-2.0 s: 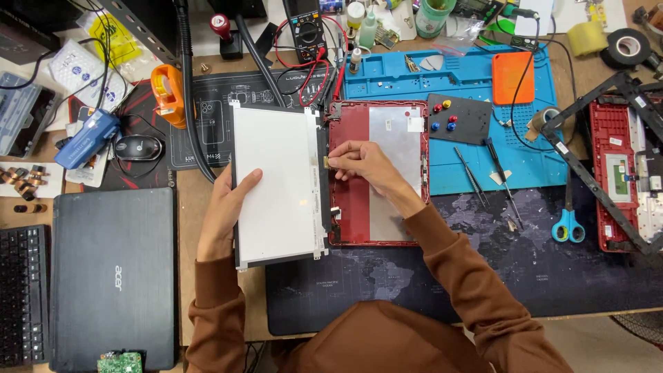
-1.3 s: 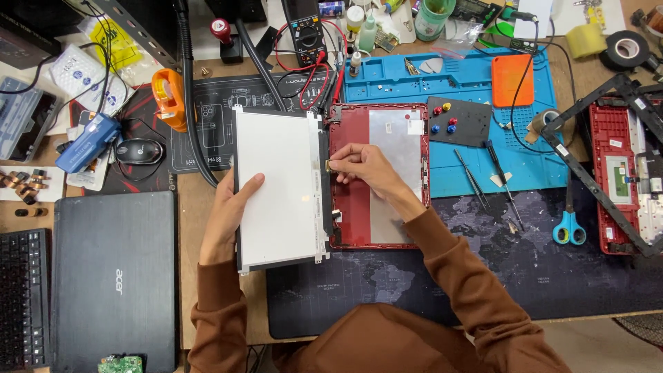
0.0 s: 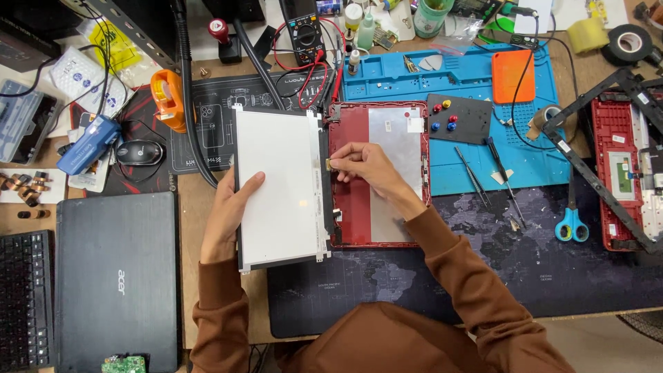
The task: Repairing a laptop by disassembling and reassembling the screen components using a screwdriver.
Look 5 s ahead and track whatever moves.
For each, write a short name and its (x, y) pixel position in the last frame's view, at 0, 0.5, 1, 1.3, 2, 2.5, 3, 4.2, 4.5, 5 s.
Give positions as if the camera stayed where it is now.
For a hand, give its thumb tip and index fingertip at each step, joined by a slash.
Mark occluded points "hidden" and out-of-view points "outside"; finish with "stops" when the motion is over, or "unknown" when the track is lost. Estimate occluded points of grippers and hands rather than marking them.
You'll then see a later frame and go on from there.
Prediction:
laptop LCD screen panel: (282, 188) (284, 188) (282, 190) (283, 190) (285, 193) (290, 190) (300, 185) (387, 174) stops
left hand: (266, 170)/(261, 166) (269, 171)/(264, 167) (268, 174)/(262, 172) (269, 174)/(261, 175) (270, 175)/(265, 175) (273, 174)/(268, 172) (284, 168)/(283, 162) (364, 181)/(370, 158) (362, 191)/(368, 160) (366, 195)/(365, 160)
right hand: (332, 164)/(331, 157) (332, 164)/(333, 158) (330, 167)/(329, 159) (331, 166)/(330, 159) (331, 168)/(329, 160) (333, 165)/(331, 158) (336, 161)/(340, 151) (435, 135)/(393, 129) (432, 137)/(393, 129) (429, 141)/(414, 131)

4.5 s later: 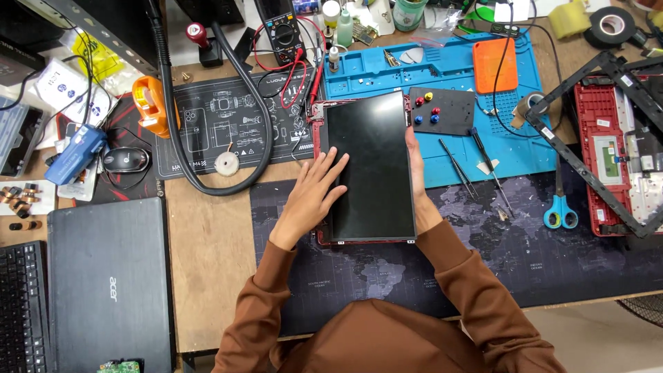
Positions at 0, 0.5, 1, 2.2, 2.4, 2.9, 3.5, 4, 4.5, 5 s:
laptop LCD screen panel: (368, 169) (367, 170) (365, 170) (367, 171) (365, 171) (363, 177) (342, 143) (327, 132) (338, 156) (344, 174)
red laptop lid cover: (364, 171) (364, 171) (364, 171) (364, 171) (364, 171) (360, 178) (340, 147) (325, 135) (337, 159) (343, 176)
left hand: (345, 188)/(349, 156) (350, 192)/(347, 157) (350, 193)/(348, 158) (351, 183)/(348, 166) (322, 159)/(320, 151) (326, 157)/(324, 148) (294, 175)/(279, 159) (302, 172)/(275, 158) (315, 192)/(291, 179) (324, 214)/(304, 206)
right hand: (409, 130)/(370, 125) (409, 134)/(395, 125) (389, 154)/(403, 130) (384, 168)/(389, 152) (389, 172)/(392, 151) (390, 171)/(399, 138) (407, 178)/(423, 176) (378, 210)/(387, 210) (401, 190)/(418, 159) (408, 196)/(420, 167)

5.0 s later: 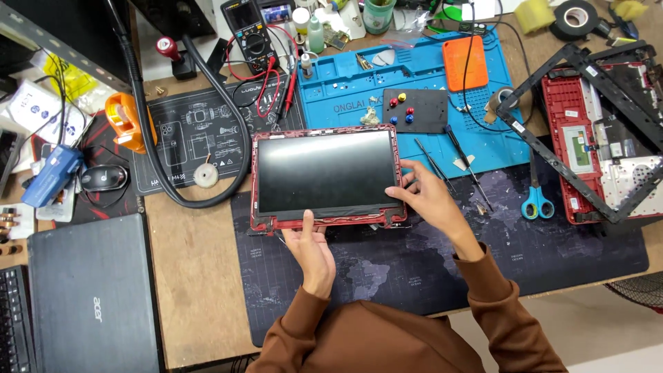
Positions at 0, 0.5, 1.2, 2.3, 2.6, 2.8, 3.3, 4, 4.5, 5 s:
black screwdriver with blue cap: (465, 163) (465, 163) (463, 159) (433, 98) (435, 100) (433, 101) (434, 105) (433, 100) (434, 81) (430, 83)
left hand: (309, 215)/(289, 209) (312, 224)/(312, 231) (349, 212)/(340, 186) (360, 78)/(363, 75) (362, 80)/(362, 79) (364, 77)/(365, 77) (363, 75)/(365, 77) (354, 95)/(353, 98) (359, 81)/(358, 82) (360, 90)/(363, 80)
right hand: (390, 193)/(400, 164) (389, 186)/(399, 159) (453, 146)/(454, 132) (428, 99)/(431, 97) (434, 102)/(435, 100) (432, 103)/(433, 101) (432, 107)/(433, 106) (450, 102)/(455, 101) (433, 84)/(433, 82) (427, 86)/(429, 81)

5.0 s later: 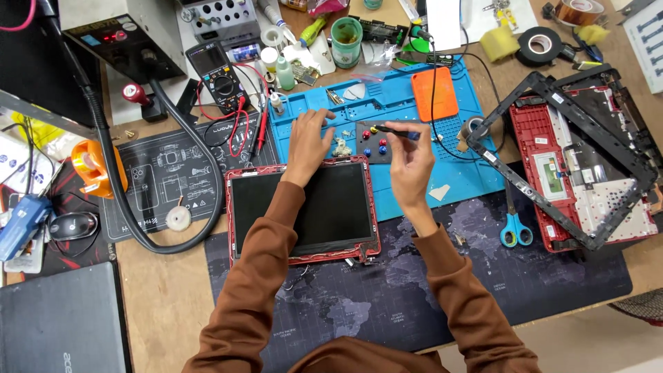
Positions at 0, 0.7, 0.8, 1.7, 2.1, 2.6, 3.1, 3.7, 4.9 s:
black screwdriver with blue cap: (394, 132) (400, 166) (400, 176) (340, 210) (339, 215) (334, 223) (336, 222) (391, 152) (383, 147)
left hand: (332, 129)/(334, 120) (335, 155)/(337, 145) (332, 167)/(336, 160) (271, 209)/(281, 211) (272, 216)/(280, 218) (263, 221)/(274, 221) (269, 218)/(275, 220) (356, 176)/(351, 161) (370, 196)/(361, 165)
right hand: (392, 133)/(393, 128) (420, 171)/(428, 167) (419, 178)/(428, 174) (366, 210)/(375, 205) (365, 215)/(372, 210) (358, 223)/(366, 218) (358, 220)/(366, 216) (398, 147)/(421, 128) (384, 149)/(393, 130)

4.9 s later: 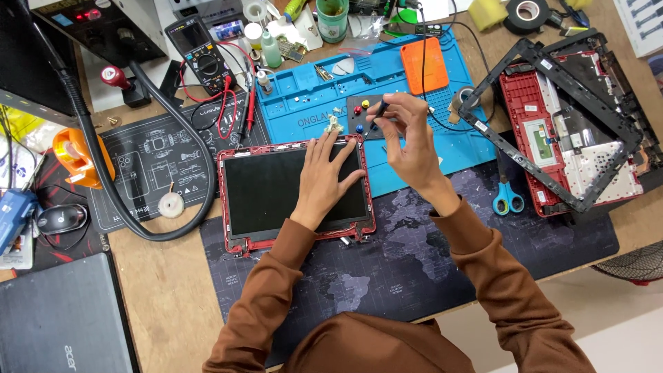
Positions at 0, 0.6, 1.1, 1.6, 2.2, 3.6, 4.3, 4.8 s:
black screwdriver with blue cap: (377, 115) (375, 115) (374, 115) (377, 121) (404, 127) (449, 125) (442, 134) (442, 126)
left hand: (366, 171)/(355, 140) (365, 172)/(355, 140) (365, 171)/(354, 140) (366, 171)/(354, 140) (326, 181)/(318, 156) (321, 144)/(316, 134) (327, 92)/(328, 88) (331, 87)/(329, 87)
right hand: (379, 118)/(387, 96) (379, 110)/(388, 93) (380, 107)/(387, 94) (375, 116)/(391, 105) (406, 129)/(405, 117) (490, 95)/(452, 134) (439, 121)/(441, 150) (441, 110)/(442, 141)

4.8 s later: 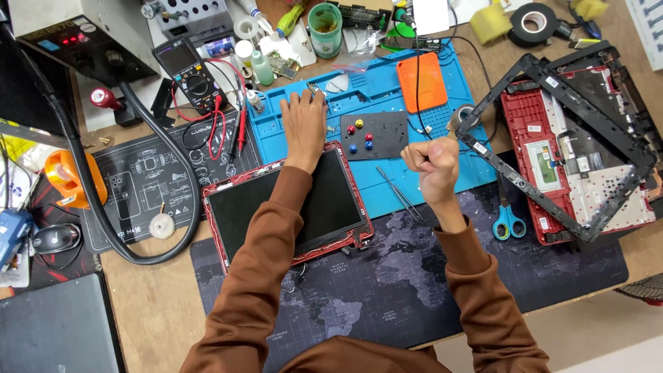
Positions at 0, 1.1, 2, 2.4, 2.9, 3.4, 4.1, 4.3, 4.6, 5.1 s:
black screwdriver with blue cap: (433, 156) (420, 163) (215, 249) (215, 247) (169, 295) (176, 294) (157, 302) (164, 298) (164, 299) (171, 293)
left hand: (324, 106)/(322, 106) (184, 212)/(189, 216) (199, 249)/(202, 244) (183, 256)/(193, 245) (222, 256)/(210, 244) (219, 257)/(211, 247) stops
right hand: (431, 142)/(435, 171) (407, 161)/(409, 154) (222, 246)/(225, 236) (221, 242)/(221, 230) (179, 292)/(164, 285) (183, 298)/(167, 297) (155, 303)/(140, 302) (166, 308)/(157, 303) (164, 307)/(157, 302) (180, 303)/(164, 298)

